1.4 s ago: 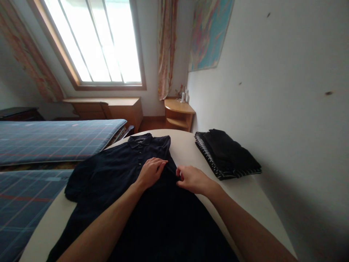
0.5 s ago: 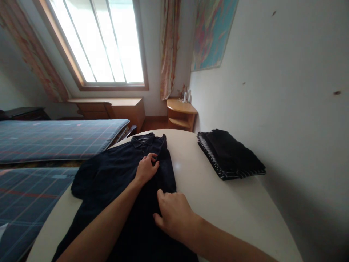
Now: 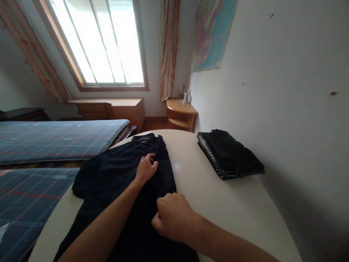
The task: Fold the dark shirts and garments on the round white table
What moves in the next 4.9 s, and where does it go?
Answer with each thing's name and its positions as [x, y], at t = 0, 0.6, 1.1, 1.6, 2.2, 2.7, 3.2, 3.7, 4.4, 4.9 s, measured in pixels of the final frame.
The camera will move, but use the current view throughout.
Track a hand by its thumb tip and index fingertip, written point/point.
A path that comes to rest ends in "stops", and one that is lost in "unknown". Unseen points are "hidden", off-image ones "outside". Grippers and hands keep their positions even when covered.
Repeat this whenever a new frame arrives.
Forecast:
navy short-sleeved shirt: [136, 196] [135, 196] [135, 195] [135, 193] [135, 193] [138, 193] [163, 181] [166, 177] [163, 190] [162, 191]
left hand: [154, 161]/[155, 156] [153, 159]/[153, 153] [156, 160]/[156, 153] [156, 147]/[156, 145] [152, 150]/[152, 146] unknown
right hand: [157, 215]/[161, 214] [144, 221]/[152, 214] [147, 216]/[151, 215] [148, 219]/[151, 217] [144, 227]/[146, 221] [140, 225]/[141, 197] [169, 192]/[169, 173] [179, 197]/[168, 183] [194, 172]/[186, 172] [189, 169]/[187, 171]

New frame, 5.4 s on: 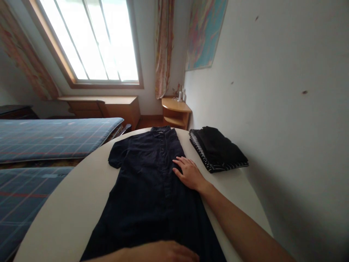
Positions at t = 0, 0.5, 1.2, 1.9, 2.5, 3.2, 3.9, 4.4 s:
navy short-sleeved shirt: [153, 185] [156, 185] [160, 187] [158, 184] [158, 183] [158, 185] [158, 187] [162, 188]
left hand: outside outside/[209, 252] [182, 234]/[196, 213] [185, 235]/[195, 211] [184, 237]/[196, 211] [185, 237]/[196, 212] [187, 233]/[196, 209] [189, 228]/[195, 205]
right hand: [174, 169]/[173, 161] [177, 162]/[177, 160] [178, 162]/[179, 154] [176, 142]/[181, 138] [176, 139]/[179, 138] [171, 139]/[178, 137] [172, 141]/[173, 141] [174, 143]/[174, 143]

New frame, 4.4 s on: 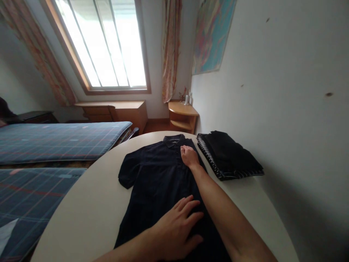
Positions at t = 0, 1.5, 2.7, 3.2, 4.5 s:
left hand: [199, 240]/[204, 214] [131, 168]/[130, 161] [120, 166]/[118, 159] [139, 169]/[143, 160] [135, 177]/[140, 177]
right hand: [182, 147]/[181, 147] [180, 148]/[179, 149] [172, 153]/[172, 151] [172, 154]/[172, 152] [159, 168]/[158, 168]

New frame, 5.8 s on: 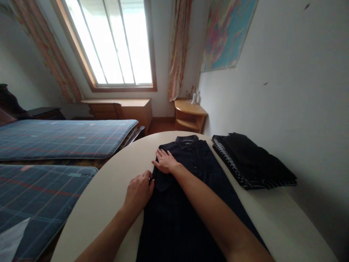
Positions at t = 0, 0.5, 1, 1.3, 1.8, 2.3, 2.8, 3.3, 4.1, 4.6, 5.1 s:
navy short-sleeved shirt: [187, 195] [186, 195] [186, 195] [186, 195] [188, 197] [195, 200] [205, 204] [204, 205] [197, 194] [198, 195] [200, 195]
left hand: [151, 180]/[151, 180] [152, 180]/[151, 180] [151, 180]/[151, 179] [151, 180]/[150, 177] [155, 184]/[155, 182] [173, 190]/[169, 187] [199, 203]/[207, 191] [200, 206]/[194, 184] [199, 232]/[195, 200] outside outside
right hand: [152, 161]/[155, 152] [155, 152]/[157, 146] [159, 148]/[157, 147] [156, 147]/[158, 145] [157, 157]/[155, 152] [168, 151]/[163, 144] [191, 155]/[185, 148] [198, 174]/[196, 165] [193, 160]/[190, 156] [193, 164]/[187, 160] [195, 159]/[189, 159]

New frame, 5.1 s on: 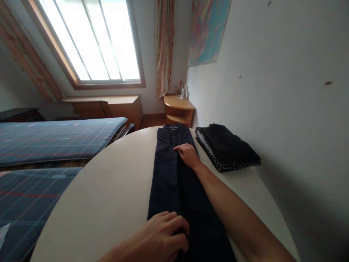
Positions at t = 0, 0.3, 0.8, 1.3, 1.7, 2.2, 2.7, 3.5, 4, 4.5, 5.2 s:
navy short-sleeved shirt: [179, 180] [179, 180] [179, 180] [179, 179] [179, 181] [182, 191] [181, 185] [179, 181] [181, 192] [177, 181] [176, 196]
left hand: [178, 245]/[185, 250] [187, 254]/[188, 253] [166, 214]/[171, 188] [171, 255]/[184, 214] [169, 242]/[187, 225] [177, 246]/[188, 216] [168, 186]/[165, 167] [169, 187]/[167, 166] [170, 183]/[169, 166] [168, 166]/[167, 153] outside/[185, 252]
right hand: [178, 149]/[173, 150] [178, 150]/[173, 151] [178, 152]/[174, 152] [174, 156]/[171, 151] [174, 157]/[171, 152] [176, 170]/[173, 163] [159, 153]/[157, 148] [157, 148]/[158, 144] [177, 179]/[177, 165] [173, 161]/[174, 152] outside/[177, 225]

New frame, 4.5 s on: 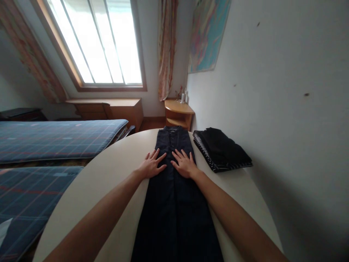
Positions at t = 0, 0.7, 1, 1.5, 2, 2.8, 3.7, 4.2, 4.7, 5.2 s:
navy short-sleeved shirt: [174, 180] [173, 192] [174, 193] [175, 192] [175, 195] [176, 185] [177, 201] [178, 217] [178, 212] [178, 203]
left hand: [166, 166]/[166, 154] outside/[179, 240] outside outside outside [146, 183]/[155, 177] [151, 214]/[158, 204] [153, 228]/[155, 218] [154, 220]/[151, 220] [155, 173]/[155, 174]
right hand: [171, 161]/[172, 153] outside/[174, 218] outside/[175, 249] outside/[174, 252] outside [204, 183]/[195, 179] [198, 204]/[193, 202] [195, 223]/[193, 216] [191, 213]/[191, 210] [196, 173]/[192, 172]

